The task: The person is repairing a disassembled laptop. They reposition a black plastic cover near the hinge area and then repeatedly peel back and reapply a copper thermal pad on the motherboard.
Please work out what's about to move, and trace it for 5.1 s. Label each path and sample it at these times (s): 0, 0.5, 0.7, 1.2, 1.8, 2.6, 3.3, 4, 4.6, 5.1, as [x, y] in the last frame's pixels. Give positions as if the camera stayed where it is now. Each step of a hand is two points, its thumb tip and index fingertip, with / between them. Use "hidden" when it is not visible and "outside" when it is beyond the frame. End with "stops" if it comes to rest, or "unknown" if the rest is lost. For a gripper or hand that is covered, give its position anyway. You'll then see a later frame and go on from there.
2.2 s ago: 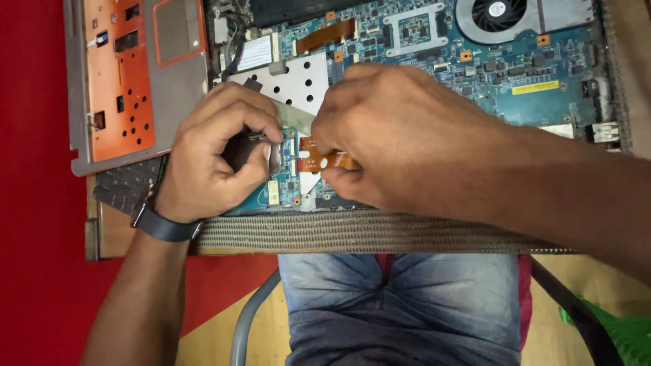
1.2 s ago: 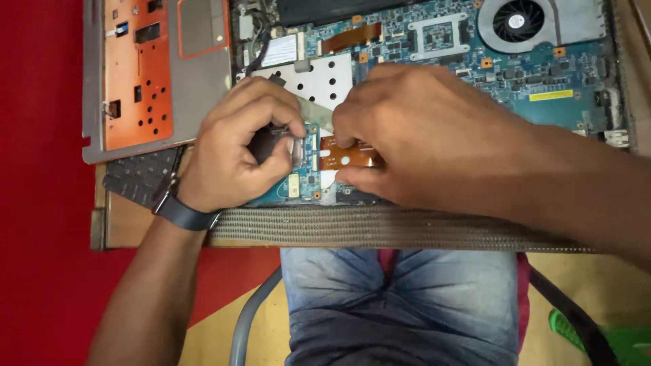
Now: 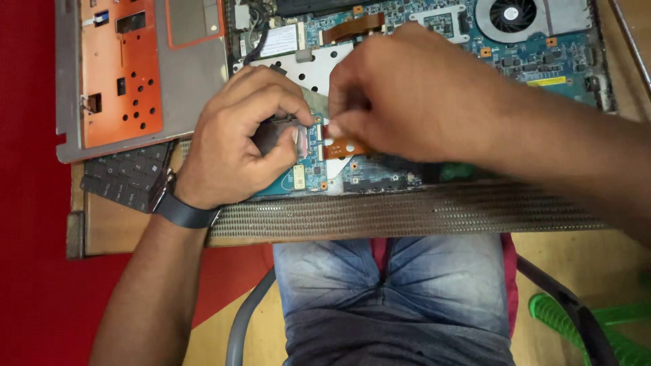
wide orange flex ribbon cable with forked end: [348, 147] [337, 145] [337, 144] [337, 149] [336, 148] [344, 141] [333, 142] [332, 140] [333, 140] [327, 140]
left hand: [289, 127]/[307, 120] [292, 126]/[305, 122] [288, 128]/[304, 121] [283, 129]/[301, 121] [284, 132]/[298, 124] [282, 132]/[299, 125] [286, 136]/[307, 132] [282, 134]/[303, 123] [284, 134]/[303, 123] [275, 133]/[296, 124]
right hand: [337, 125]/[344, 127] [342, 162]/[347, 147] [340, 157]/[339, 149] [343, 127]/[341, 137] [343, 133]/[340, 140] [358, 166]/[346, 133] [348, 165]/[339, 134] [345, 156]/[338, 131] [325, 222]/[335, 150] [331, 161]/[334, 139]

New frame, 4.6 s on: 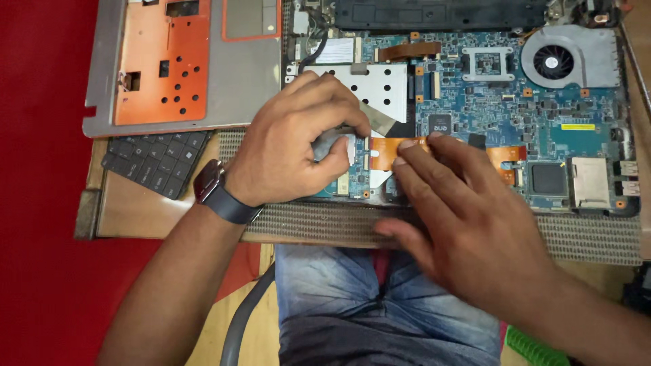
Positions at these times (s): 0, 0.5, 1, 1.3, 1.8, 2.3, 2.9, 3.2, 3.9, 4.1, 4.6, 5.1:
left hand: [340, 141]/[363, 133] [333, 139]/[358, 133] [337, 157]/[368, 159] [338, 165]/[370, 164] [352, 169]/[372, 163] [355, 168]/[372, 149] [343, 161]/[370, 144] [338, 157]/[368, 140] [331, 153]/[363, 139] [332, 155]/[363, 134] [333, 154]/[363, 133] [328, 143]/[361, 128]
right hand: [371, 231]/[393, 162] [383, 172]/[391, 152] [382, 179]/[393, 153] [383, 179]/[391, 151] [384, 177]/[394, 153] [387, 180]/[397, 152] [387, 178]/[397, 153] [391, 174]/[399, 151] [388, 174]/[396, 150] [384, 181]/[393, 148] [384, 185]/[390, 153] [389, 182]/[388, 149]

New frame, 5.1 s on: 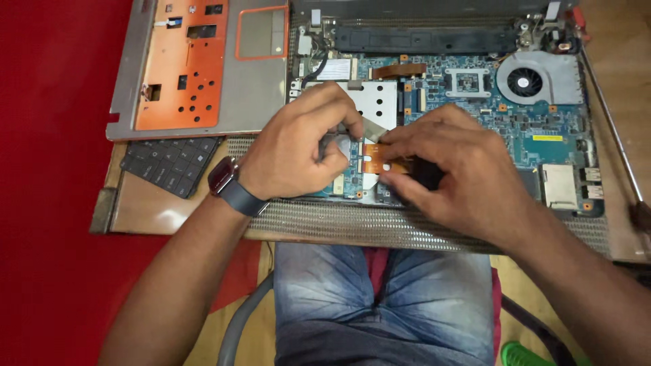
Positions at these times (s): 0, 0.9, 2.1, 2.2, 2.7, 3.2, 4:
left hand: [325, 148]/[354, 135] [328, 149]/[352, 139] [350, 149]/[367, 151] [353, 148]/[370, 150] [333, 146]/[354, 134] [330, 141]/[346, 138] [319, 139]/[337, 123]
right hand: [378, 182]/[377, 154] [377, 179]/[375, 156] [376, 184]/[381, 161] [376, 184]/[381, 163] [377, 181]/[383, 160] [381, 172]/[392, 152] [377, 145]/[369, 144]

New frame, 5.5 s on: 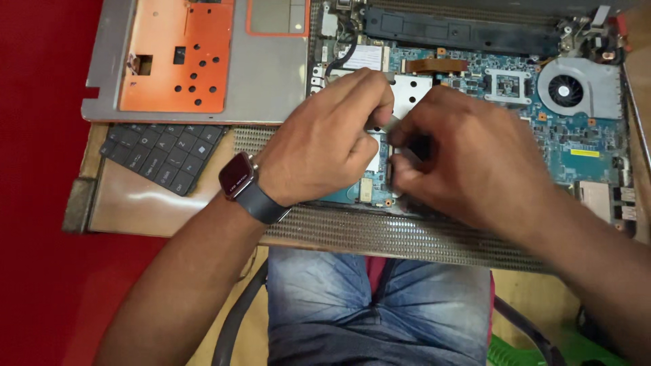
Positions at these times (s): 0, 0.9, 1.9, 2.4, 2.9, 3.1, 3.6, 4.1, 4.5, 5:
wide orange flex ribbon cable with forked end: hidden hidden hidden hidden [432, 155] [417, 159] stops
right hand: [406, 164]/[398, 142] [401, 172]/[399, 169] [403, 169]/[401, 164] [478, 142]/[426, 141] [450, 184]/[422, 132] [423, 174]/[419, 161] [411, 172]/[419, 162] [412, 172]/[426, 164] [414, 186]/[411, 159] [412, 177]/[413, 167]

